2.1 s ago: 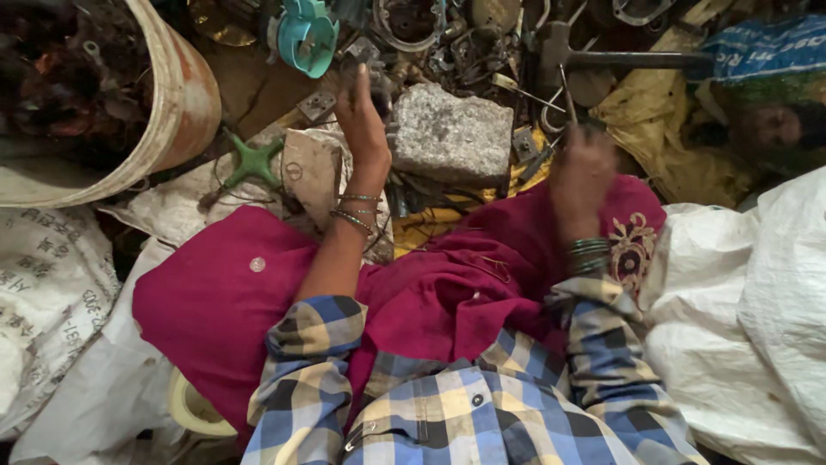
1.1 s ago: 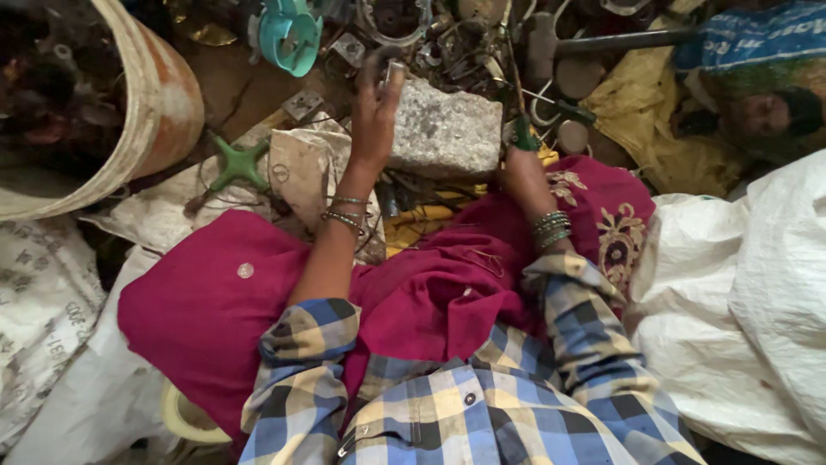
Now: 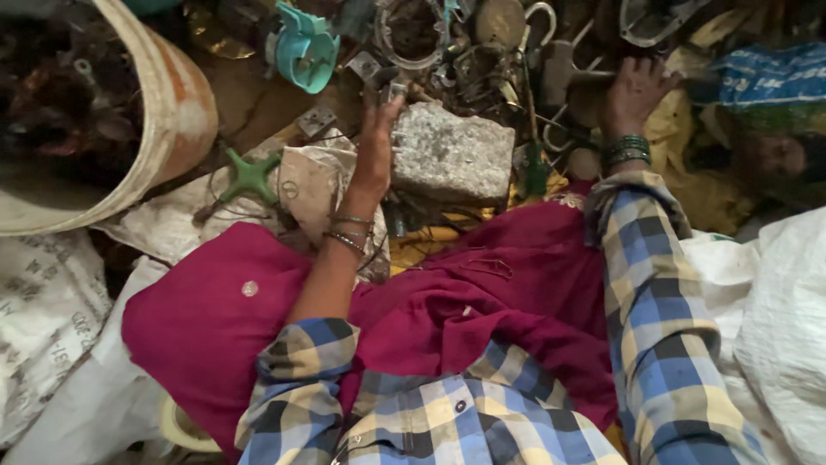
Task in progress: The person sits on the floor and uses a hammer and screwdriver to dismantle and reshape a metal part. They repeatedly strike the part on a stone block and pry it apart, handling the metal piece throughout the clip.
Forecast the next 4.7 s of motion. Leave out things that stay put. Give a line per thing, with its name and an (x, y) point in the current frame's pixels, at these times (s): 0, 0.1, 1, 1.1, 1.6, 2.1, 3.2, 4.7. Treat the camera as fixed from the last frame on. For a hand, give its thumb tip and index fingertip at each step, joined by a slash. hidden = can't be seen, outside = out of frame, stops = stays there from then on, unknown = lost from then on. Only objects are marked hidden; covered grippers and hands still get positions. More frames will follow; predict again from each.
steel hammer: (587, 78) (585, 78) (554, 55) (510, 83) (472, 150) (473, 156) (438, 174) (481, 163)
ring-shaped metal part: (391, 93) (388, 91) (382, 99) (377, 97) (395, 105) (392, 102) (399, 111) (397, 101)
left hand: (393, 102)/(372, 74) (395, 106)/(382, 75) (391, 114)/(377, 78) (384, 108)/(370, 74) (385, 83)/(397, 78) (384, 84)/(382, 69) (394, 92)/(392, 81) (383, 86)/(380, 83)
right hand: (611, 82)/(625, 63) (606, 77)/(628, 68) (557, 104)/(555, 107) (521, 145)/(508, 154) (484, 206)/(485, 200) (473, 217)/(477, 193) (450, 226)/(464, 196) (482, 237)/(499, 217)

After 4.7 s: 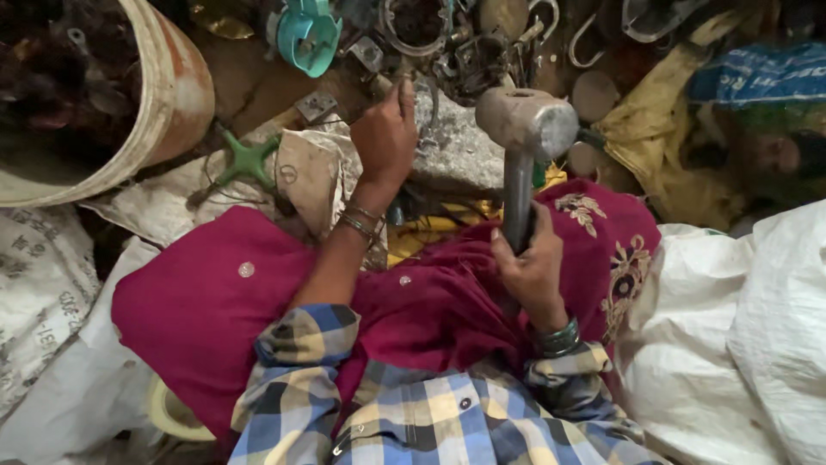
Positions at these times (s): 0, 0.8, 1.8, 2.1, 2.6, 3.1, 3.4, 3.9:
steel hammer: (521, 152) (478, 157) (499, 160) (496, 166) (493, 166) (478, 180) (501, 167) (502, 175)
ring-shaped metal part: (419, 101) (421, 103) (431, 109) (429, 117) (430, 118) (435, 120) (432, 115) (416, 114)
left hand: (408, 85)/(403, 83) (407, 87)/(404, 97) (416, 90)/(410, 82) (424, 95)/(410, 80) (426, 101)/(411, 84) (429, 105)/(412, 89) (429, 100)/(413, 90) (394, 105)/(376, 83)
right hand: (496, 236)/(512, 217) (472, 228)/(490, 202) (485, 234)/(505, 208) (481, 240)/(501, 213) (484, 238)/(498, 213) (472, 244)/(490, 214) (487, 241)/(504, 219) (488, 235)/(496, 218)

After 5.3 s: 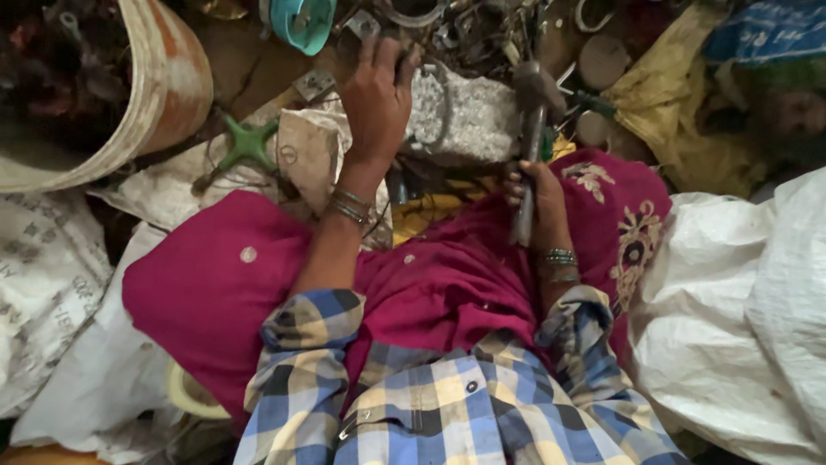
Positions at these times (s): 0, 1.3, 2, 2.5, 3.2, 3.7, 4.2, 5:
steel hammer: (534, 123) (532, 105) stops
ring-shaped metal part: (426, 101) (435, 78) (435, 85) (356, 46) (410, 99) (422, 105) (429, 105) (444, 113)
metal pliers: (439, 183) (439, 183) (429, 196) (495, 176) (468, 235) (478, 232) (674, 202) (501, 216)
left hand: (413, 54)/(398, 50) (415, 61)/(418, 46) (423, 74)/(431, 57) (295, 40)/(327, 8) (336, 72)/(401, 59) (375, 71)/(421, 57) (384, 68)/(429, 70) (418, 78)/(450, 78)
right hand: (526, 163)/(522, 169) (485, 193)/(481, 184) (455, 202)/(455, 192) (482, 192)/(480, 175) (468, 263)/(455, 230) (479, 257)/(470, 227) (624, 234)/(634, 213) (496, 245)/(486, 235)

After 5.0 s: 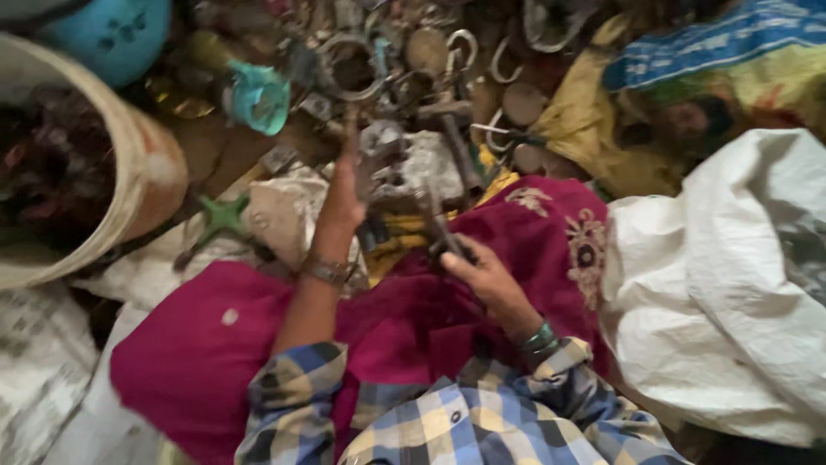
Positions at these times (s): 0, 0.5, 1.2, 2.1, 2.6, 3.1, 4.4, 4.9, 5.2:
ring-shaped metal part: (381, 158) (402, 162) (405, 176) (416, 174) (383, 140) (381, 164) (367, 145) (389, 153) (392, 153)
metal pliers: (441, 232) (435, 229) (433, 227) (434, 229) (422, 245) (427, 266) (421, 227) stops
left hand: (351, 132)/(381, 129) (391, 143)/(398, 147) (410, 153)/(414, 161) (420, 169)/(427, 167) (388, 141)/(401, 136) (356, 128)/(381, 132) (319, 126)/(360, 112) (385, 144)/(400, 138) (397, 150)/(410, 150)
right hand: (444, 260)/(435, 254) (444, 257)/(433, 255) (446, 255)/(437, 254) (434, 269)/(429, 249) (424, 275)/(419, 266) (431, 283)/(413, 270) (439, 271)/(428, 246) (440, 262)/(430, 243) (442, 262)/(430, 241)

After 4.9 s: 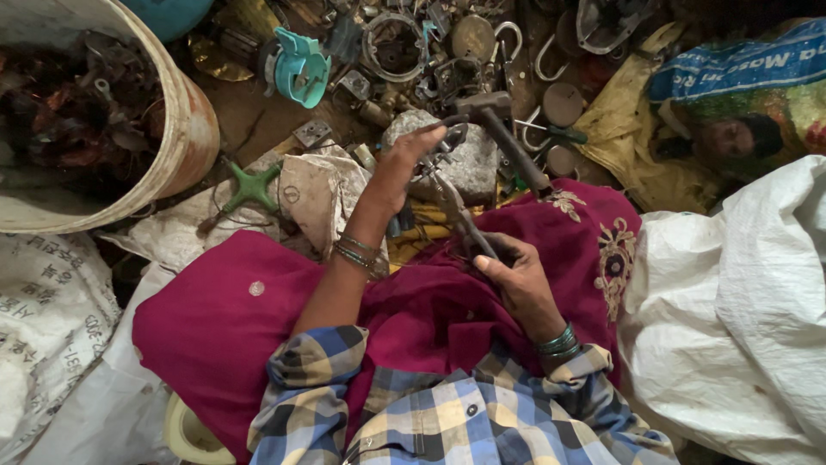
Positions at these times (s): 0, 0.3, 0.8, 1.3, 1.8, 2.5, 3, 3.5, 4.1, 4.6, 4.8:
ring-shaped metal part: (436, 142) (439, 143) (448, 156) (453, 165) (446, 160) (428, 141) (437, 141) (434, 142) (418, 140) (465, 152) (466, 152)
metal pliers: (461, 217) (460, 220) (462, 229) (459, 235) (461, 229) (469, 219) (462, 216) (467, 213) (456, 198) (501, 171) (495, 176)
left hand: (435, 133)/(448, 128) (447, 140)/(457, 141) (459, 162)/(467, 159) (465, 177)/(468, 176) (461, 169)/(466, 161) (444, 139)/(454, 138) (453, 137)/(431, 112) (461, 149)/(422, 103) (434, 138)/(423, 117) (483, 194)/(456, 93) (495, 195)/(486, 112)
right hand: (477, 259)/(467, 239) (480, 259)/(468, 237) (470, 274)/(458, 246) (467, 287)/(454, 258) (467, 275)/(463, 250) (472, 243)/(478, 221) (455, 241)/(440, 223) (459, 241)/(451, 222) (448, 232)/(453, 213) (492, 211)/(488, 194) (485, 214)/(482, 203)

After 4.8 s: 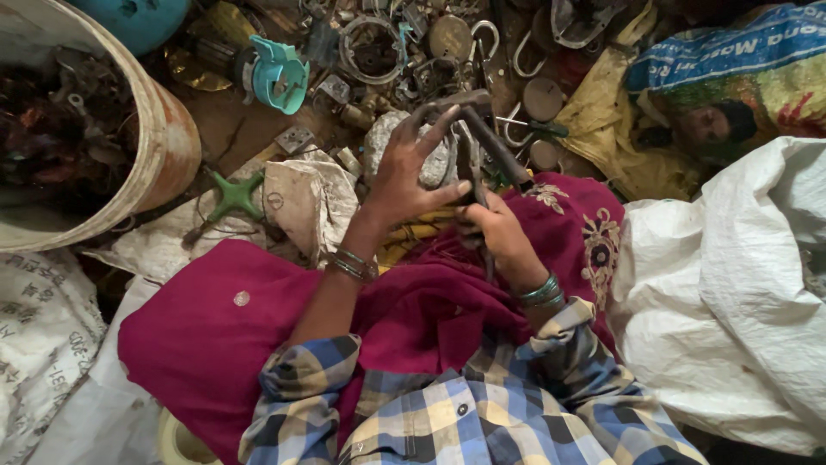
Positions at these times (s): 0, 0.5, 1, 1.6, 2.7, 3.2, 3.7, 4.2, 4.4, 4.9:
ring-shaped metal part: (439, 149) (431, 140) (430, 147) (438, 147) (435, 148) (434, 151) (429, 158) (391, 149) stops
metal pliers: (470, 171) (459, 163) (460, 176) (465, 173) (460, 167) (459, 165) (450, 207) (429, 194) (429, 206) (425, 216)
left hand: (470, 190)/(455, 107) (443, 140)/(446, 112) (433, 133)/(446, 124) (457, 157)/(443, 111) (446, 160)/(443, 120) (415, 135)/(427, 118) (454, 178)/(431, 109) (359, 112)/(385, 108) (361, 114)/(376, 107) (385, 116)/(383, 100)
right hand: (462, 209)/(458, 199) (452, 197)/(464, 165) (450, 206)/(439, 189) (448, 200)/(439, 185) (451, 208)/(456, 168) (452, 196)/(466, 166) (443, 224)/(433, 200) (434, 227)/(443, 209) (432, 237)/(440, 218) (432, 247)/(439, 226)

